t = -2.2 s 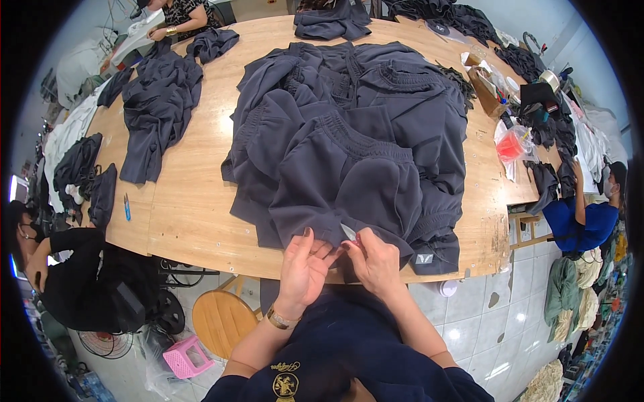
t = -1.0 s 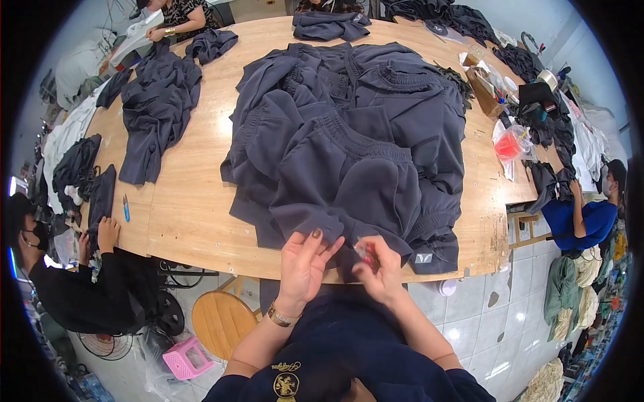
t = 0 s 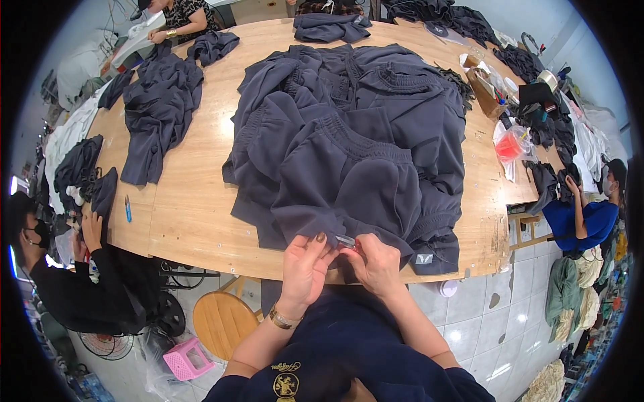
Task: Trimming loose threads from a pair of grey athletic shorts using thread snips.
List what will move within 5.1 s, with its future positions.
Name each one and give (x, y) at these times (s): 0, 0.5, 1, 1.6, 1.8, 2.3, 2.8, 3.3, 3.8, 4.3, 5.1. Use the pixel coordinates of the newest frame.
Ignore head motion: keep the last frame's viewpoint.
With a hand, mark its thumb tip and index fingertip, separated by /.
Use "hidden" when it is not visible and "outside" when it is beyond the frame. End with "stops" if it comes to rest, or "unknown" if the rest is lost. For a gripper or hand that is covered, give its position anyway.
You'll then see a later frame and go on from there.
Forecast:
red-handled thread snips: (351, 242) (349, 242) (357, 228) (343, 267) (364, 242) (352, 244) (366, 235) (377, 221) (383, 208) (375, 236) (354, 238)
left hand: (320, 236)/(322, 227) (322, 239)/(325, 227) (320, 239)/(327, 226) (330, 247)/(332, 235) (329, 244)/(330, 233) (327, 243)/(327, 230) (326, 243)/(328, 231) (322, 243)/(314, 228) (321, 223)/(328, 229) (322, 218)/(322, 215) (321, 214)/(320, 212)
right hand: (342, 251)/(357, 245) (342, 250)/(357, 245) (344, 231)/(350, 229) (348, 256)/(342, 239) (347, 248)/(355, 237) (342, 250)/(355, 247) (347, 245)/(362, 242) (354, 234)/(362, 230) (356, 230)/(370, 226) (351, 233)/(369, 235) (347, 252)/(368, 242)

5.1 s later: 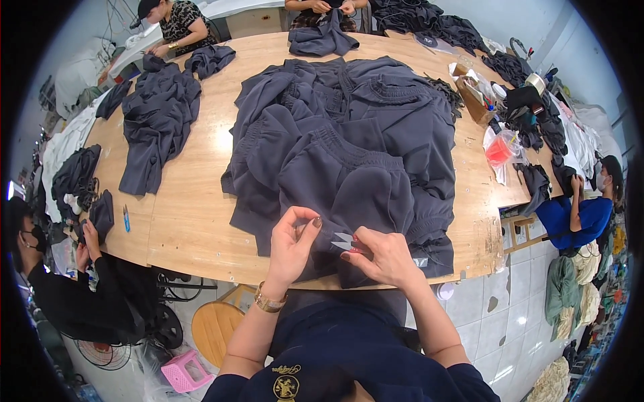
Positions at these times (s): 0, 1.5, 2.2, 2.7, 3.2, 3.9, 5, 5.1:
left hand: (318, 220)/(317, 218) (311, 224)/(312, 217) (313, 226)/(313, 217) (317, 229)/(317, 218) (316, 230)/(315, 219) (323, 236)/(317, 222) (312, 225)/(309, 214) (313, 226)/(310, 214)

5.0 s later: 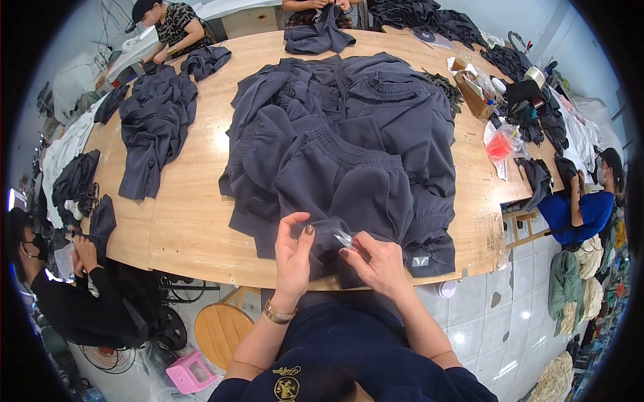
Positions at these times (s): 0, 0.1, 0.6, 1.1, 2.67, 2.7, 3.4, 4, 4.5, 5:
red-handled thread snips: (349, 242) (349, 242) (359, 233) (361, 221) (350, 238) (350, 238) (349, 240) (349, 241) (349, 241) (364, 228)
right hand: (342, 252)/(359, 251) (341, 252)/(359, 250) (350, 242)/(363, 243) (349, 227)/(352, 220) (346, 247)/(359, 239) (346, 247)/(359, 239) (346, 249)/(360, 239) (346, 250)/(364, 241) (345, 250)/(363, 243) (353, 236)/(362, 229)

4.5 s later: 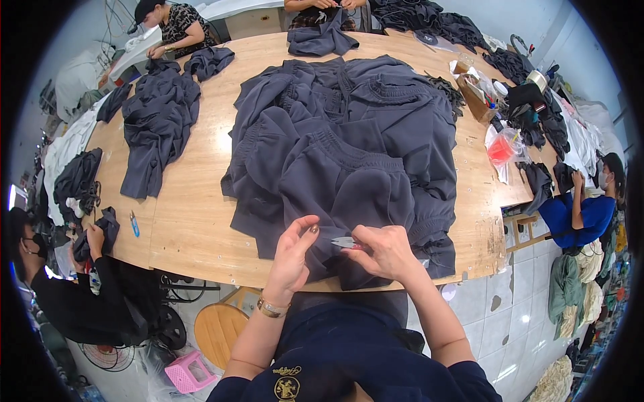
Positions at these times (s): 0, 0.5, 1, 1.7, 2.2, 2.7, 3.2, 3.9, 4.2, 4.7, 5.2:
grey athletic shorts: (344, 201) (344, 203) (344, 202) (345, 204) (339, 207) (338, 208) (340, 203) (370, 209) (363, 212) (348, 206) (349, 206)
red-handled thread snips: (350, 243) (364, 230) (364, 220) (373, 225) (383, 217) (367, 227) (371, 222) (470, 211) (478, 213) (388, 208) (396, 215)
left hand: (314, 228)/(318, 219) (312, 227)/(314, 217) (331, 237)/(322, 217) (313, 238)/(312, 212) (280, 233)/(281, 229) (261, 230)/(277, 218) (259, 232)/(264, 226) (304, 197)/(308, 197) (298, 189)/(286, 183) (348, 236)/(353, 228) (334, 228)/(347, 225)
right hand: (346, 252)/(364, 245) (354, 238)/(363, 231) (346, 234)/(349, 236) (354, 229)/(357, 230) (368, 219)/(373, 220) (353, 232)/(356, 233) (362, 229)/(362, 231) (461, 204)/(459, 205) (459, 207)/(459, 204) (365, 216)/(365, 219) (383, 219)/(386, 224)

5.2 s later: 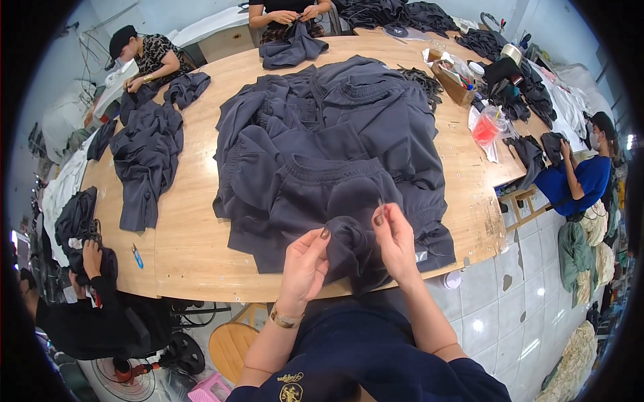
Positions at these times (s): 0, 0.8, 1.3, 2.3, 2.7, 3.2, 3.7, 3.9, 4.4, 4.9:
grey athletic shorts: (334, 211) (335, 210) (335, 209) (334, 211) (333, 211) (332, 211) (332, 212) (333, 219) (333, 222) (339, 227)
red-handled thread snips: (382, 213) (358, 240) (374, 224) (355, 246) (358, 242) (355, 247) (368, 234) (378, 228) (362, 217) (329, 225)
left hand: (322, 235)/(334, 230) (331, 240)/(339, 230) (335, 239)/(328, 221) (330, 245)/(318, 224) (330, 244)/(316, 221) (329, 245)/(314, 221) (326, 244)/(311, 221) (321, 236)/(315, 224) (302, 191)/(282, 175) (306, 225)/(298, 219)
right hand: (369, 219)/(374, 224) (349, 247)/(367, 248) (349, 233)/(363, 235) (348, 257)/(365, 253) (349, 252)/(367, 251) (347, 254)/(365, 253) (357, 242)/(373, 245) (368, 233)/(380, 237) (352, 225)/(365, 229) (325, 234)/(341, 229)

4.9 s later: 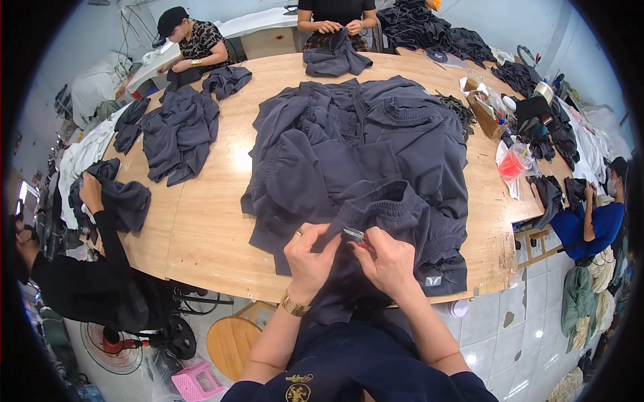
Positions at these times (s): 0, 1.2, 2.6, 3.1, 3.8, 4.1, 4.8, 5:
red-handled thread snips: (358, 238) (361, 245) (394, 217) (425, 185) (389, 211) (367, 260) (360, 254) (357, 254)
left hand: (336, 235)/(330, 228) (339, 242)/(334, 233) (355, 244)/(349, 229) (331, 242)/(332, 249) (337, 263)/(338, 254) stops
right hand: (352, 246)/(369, 243) (358, 253)/(372, 250) (368, 225)/(381, 221) (399, 192)/(411, 197) (376, 220)/(387, 215) (357, 267)/(375, 259) (352, 261)/(377, 260) (352, 261)/(377, 261)

